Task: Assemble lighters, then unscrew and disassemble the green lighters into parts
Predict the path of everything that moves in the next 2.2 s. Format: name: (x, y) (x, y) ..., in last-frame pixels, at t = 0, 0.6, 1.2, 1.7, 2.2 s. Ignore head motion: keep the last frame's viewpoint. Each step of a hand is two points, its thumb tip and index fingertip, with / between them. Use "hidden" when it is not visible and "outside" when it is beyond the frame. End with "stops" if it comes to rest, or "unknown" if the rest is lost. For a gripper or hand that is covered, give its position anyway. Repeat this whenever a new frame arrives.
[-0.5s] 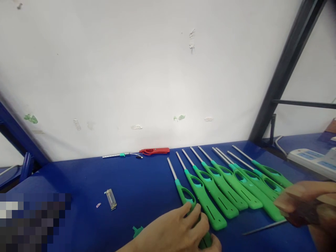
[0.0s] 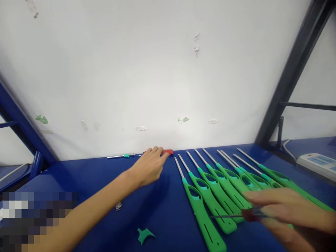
red-handled screwdriver: (249, 215) (178, 231) (185, 217) (182, 209) (182, 209)
red casing half with green switch: (163, 151) (160, 152) (155, 174) outside (155, 250)
hollow red casing half: (164, 154) (160, 155) (155, 179) outside outside
left hand: (165, 168)/(167, 161) (160, 159)/(159, 153) (138, 189)/(149, 178) outside outside/(151, 224)
right hand: (251, 216)/(247, 214) (190, 231)/(180, 240) (186, 235)/(178, 238) (175, 249)/(150, 229) (164, 245)/(161, 216)

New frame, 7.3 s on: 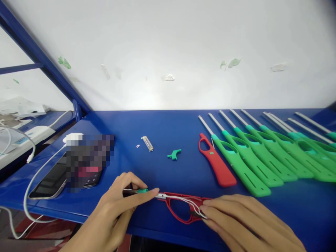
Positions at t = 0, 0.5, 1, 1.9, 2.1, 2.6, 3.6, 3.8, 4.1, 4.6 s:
hollow red casing half: hidden hidden (194, 208) (197, 208) (196, 208) (197, 207) (202, 207) (203, 207) (205, 207) (206, 206)
metal nozzle tube with wires: (144, 193) (145, 193) (147, 195) (153, 193) (153, 194) (151, 194) (150, 200) stops
green plastic trigger: (174, 155) (174, 155) (176, 154) (178, 205) (180, 207) (183, 210) (193, 217) (195, 219) stops
left hand: (133, 197)/(162, 189) (136, 198)/(158, 187) (174, 160)/(180, 148) (165, 203)/(175, 208) (164, 205)/(180, 207) (150, 210)/(176, 203) (165, 210)/(185, 212) (167, 211)/(188, 213) (169, 208)/(189, 213) (170, 210)/(188, 212)

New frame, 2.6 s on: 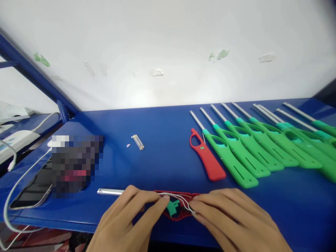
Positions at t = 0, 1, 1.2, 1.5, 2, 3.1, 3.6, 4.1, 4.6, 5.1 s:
hollow red casing half: (186, 204) (192, 203) (192, 203) (194, 203) (195, 202) (196, 204) stops
metal nozzle tube with wires: (142, 194) (140, 200) (141, 200) (141, 201) (142, 200) (143, 197) (141, 197) stops
green plastic trigger: (173, 207) (182, 214) (184, 216) (185, 219) (185, 217) (185, 214) (183, 210) stops
left hand: (139, 211)/(166, 201) (155, 209)/(175, 210) (157, 210)/(177, 210) (159, 207)/(177, 211) (159, 209)/(177, 210) (160, 209)/(176, 211) (154, 206)/(174, 202) (154, 204)/(176, 200) (162, 211)/(176, 203) (174, 215)/(179, 202)
right hand: (204, 213)/(193, 209) (210, 214)/(200, 220) (214, 211)/(204, 222) (210, 212)/(204, 222) (212, 215)/(207, 226) unknown

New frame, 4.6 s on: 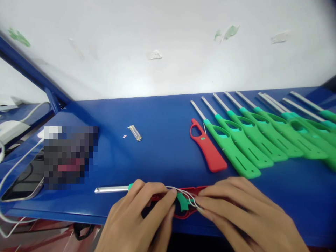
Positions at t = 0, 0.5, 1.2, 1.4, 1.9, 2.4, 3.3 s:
metal nozzle tube with wires: (138, 188) (137, 188) (139, 189) (137, 187) (135, 195) (135, 196) (137, 200)
left hand: (160, 203)/(174, 195) (173, 206)/(178, 193) (147, 197)/(160, 183) (139, 192)/(151, 183) (133, 206)/(149, 195) (136, 207)/(150, 196) (153, 194)/(170, 194)
right hand: (206, 204)/(197, 206) (209, 203)/(198, 208) (204, 207)/(196, 207) (206, 205)/(196, 207) (211, 209)/(197, 210) (205, 208)/(198, 210) (206, 205)/(196, 198)

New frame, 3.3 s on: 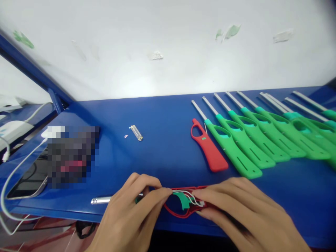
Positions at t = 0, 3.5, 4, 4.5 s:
metal nozzle tube with wires: (139, 199) (139, 192) stops
clear fuel tank: (136, 132) (136, 131) (137, 130) (150, 140)
left hand: (154, 193)/(171, 193) (142, 132)/(140, 128) (147, 135)/(145, 130) (153, 147)/(151, 156)

